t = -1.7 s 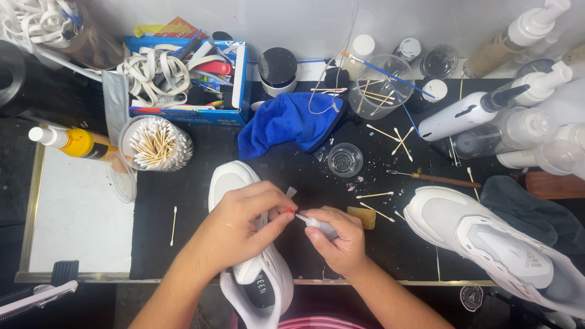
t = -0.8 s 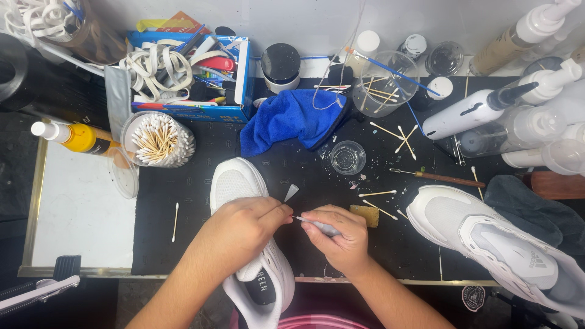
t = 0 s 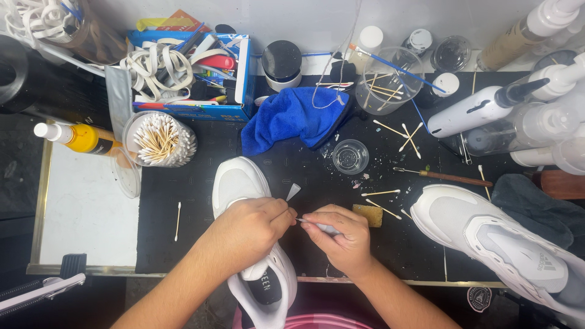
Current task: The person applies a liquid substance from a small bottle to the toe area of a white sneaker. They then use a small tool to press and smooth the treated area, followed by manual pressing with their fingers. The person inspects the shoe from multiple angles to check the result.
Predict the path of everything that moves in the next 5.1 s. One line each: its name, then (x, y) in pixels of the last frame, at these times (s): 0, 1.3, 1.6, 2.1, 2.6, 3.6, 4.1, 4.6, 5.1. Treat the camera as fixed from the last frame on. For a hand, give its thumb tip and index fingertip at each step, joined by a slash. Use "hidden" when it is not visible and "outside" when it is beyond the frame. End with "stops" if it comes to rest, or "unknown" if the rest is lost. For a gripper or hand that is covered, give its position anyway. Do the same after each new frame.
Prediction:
white sneaker: (257, 256) (257, 256) (257, 256) (257, 256) (257, 256) (257, 256) (246, 249) (274, 277) (298, 290)
small glue bottle: (324, 228) (323, 231) (325, 229) (328, 231) (324, 227) (326, 217) (324, 212) (343, 211) (369, 226)
left hand: (284, 230)/(289, 217) (285, 231)/(291, 219) (285, 232)/(292, 218) (294, 227)/(297, 218) (298, 233)/(286, 227) (219, 93)/(213, 91) (248, 175)/(221, 158) (291, 215)/(293, 195) (310, 241)/(319, 216)
right hand: (306, 225)/(306, 217) (304, 227)/(302, 218) (306, 226)/(303, 217) (311, 223)/(310, 213) (306, 230)/(307, 217) (313, 226)/(315, 208) (317, 224)/(319, 206) (341, 221)/(344, 201) (370, 237)/(373, 220)

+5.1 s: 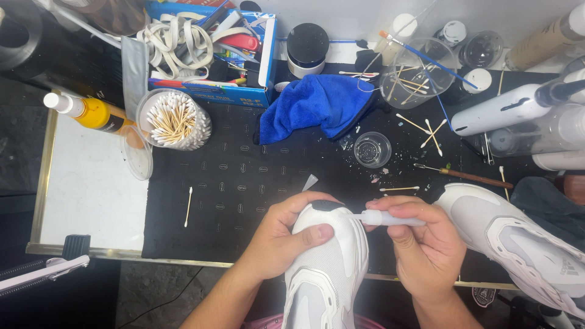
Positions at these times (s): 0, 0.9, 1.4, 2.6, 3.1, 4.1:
white sneaker: (324, 279) (325, 277) (287, 263) (252, 272) (250, 272) (243, 273)
small glue bottle: (389, 218) (388, 213) (348, 186) (334, 184) stops
wooden-handled metal tool: (464, 175) (464, 175) (464, 175) (464, 175) (419, 192) (328, 225)
left hand: (329, 230)/(337, 206) (333, 229)/(340, 208) (292, 203)/(299, 181) (287, 221)/(301, 207) (287, 219)/(302, 201) (294, 231)/(305, 214)
right hand: (391, 229)/(395, 212) (392, 220)/(393, 206) (349, 196)/(366, 189) (433, 193)/(434, 184) (446, 153)/(448, 149) (321, 222)/(323, 234)

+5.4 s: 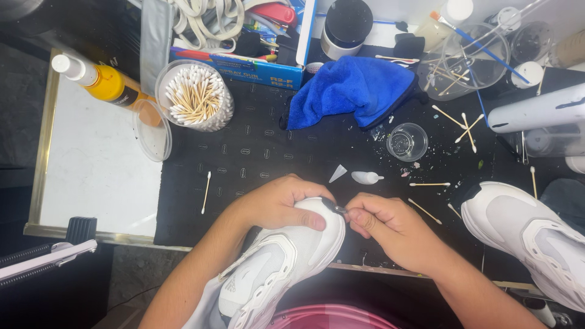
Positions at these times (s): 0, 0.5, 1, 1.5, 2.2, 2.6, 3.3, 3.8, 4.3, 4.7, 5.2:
right hand: (352, 214)/(351, 228) (348, 212)/(355, 231) (346, 214)/(354, 227) (341, 214)/(349, 228) (342, 213)/(347, 226) (339, 214)/(344, 222) (342, 215)/(339, 218) (342, 215)/(339, 218) stops

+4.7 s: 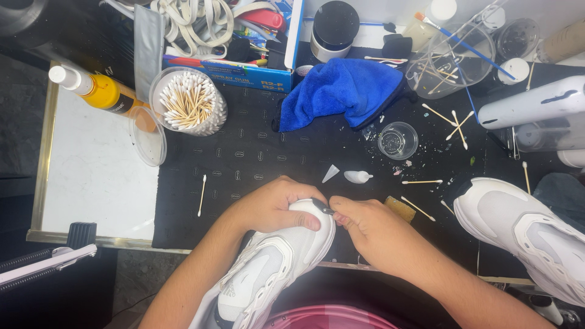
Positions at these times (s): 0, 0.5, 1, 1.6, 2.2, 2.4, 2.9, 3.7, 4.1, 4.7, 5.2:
right hand: (336, 216)/(333, 216) (336, 216)/(332, 215) (337, 216)/(330, 214) (337, 216)/(330, 214) (336, 217)/(333, 218) (336, 220)/(331, 221) (333, 218)/(341, 232) stops

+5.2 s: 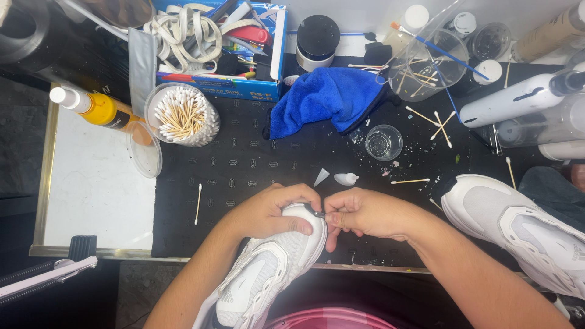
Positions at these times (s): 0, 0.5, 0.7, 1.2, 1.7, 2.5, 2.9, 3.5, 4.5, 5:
white sneaker: (262, 272) (262, 273) (264, 274) (273, 272) (319, 265) (327, 278) (326, 277) (330, 282) (321, 276) (347, 275)
wooden-handled metal tool: (336, 218) (358, 219) (390, 199) (399, 198) (405, 191) stops
left hand: (311, 232)/(317, 210) (313, 228)/(317, 211) (314, 227)/(319, 214) (314, 221)/(319, 208) (324, 199)/(321, 183) (307, 204)/(309, 197) (307, 202)/(311, 197) (312, 210)/(340, 207) (297, 213)/(319, 219) (314, 212)/(333, 188)
right hand: (324, 216)/(333, 230) (354, 220)/(359, 234) (387, 199)/(383, 200) (392, 190)/(395, 175) (324, 222)/(326, 183) (320, 227)/(315, 195) (320, 230)/(316, 199) (326, 235)/(340, 218) (350, 311)/(344, 283) (394, 281)/(390, 271)

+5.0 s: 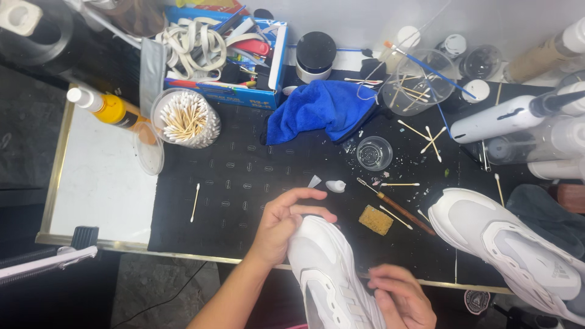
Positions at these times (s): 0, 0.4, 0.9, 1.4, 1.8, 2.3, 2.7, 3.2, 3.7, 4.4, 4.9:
white sneaker: (329, 281) (331, 274) (366, 248) (367, 248) (368, 247) (372, 250) (368, 248) stops
left hand: (302, 218)/(322, 196) (290, 205)/(313, 185) (275, 198)/(313, 176) (276, 201)/(312, 180) (276, 200)/(313, 184) unknown
right hand: (380, 292)/(377, 282) (385, 285)/(369, 273) (437, 258)/(414, 232) stops

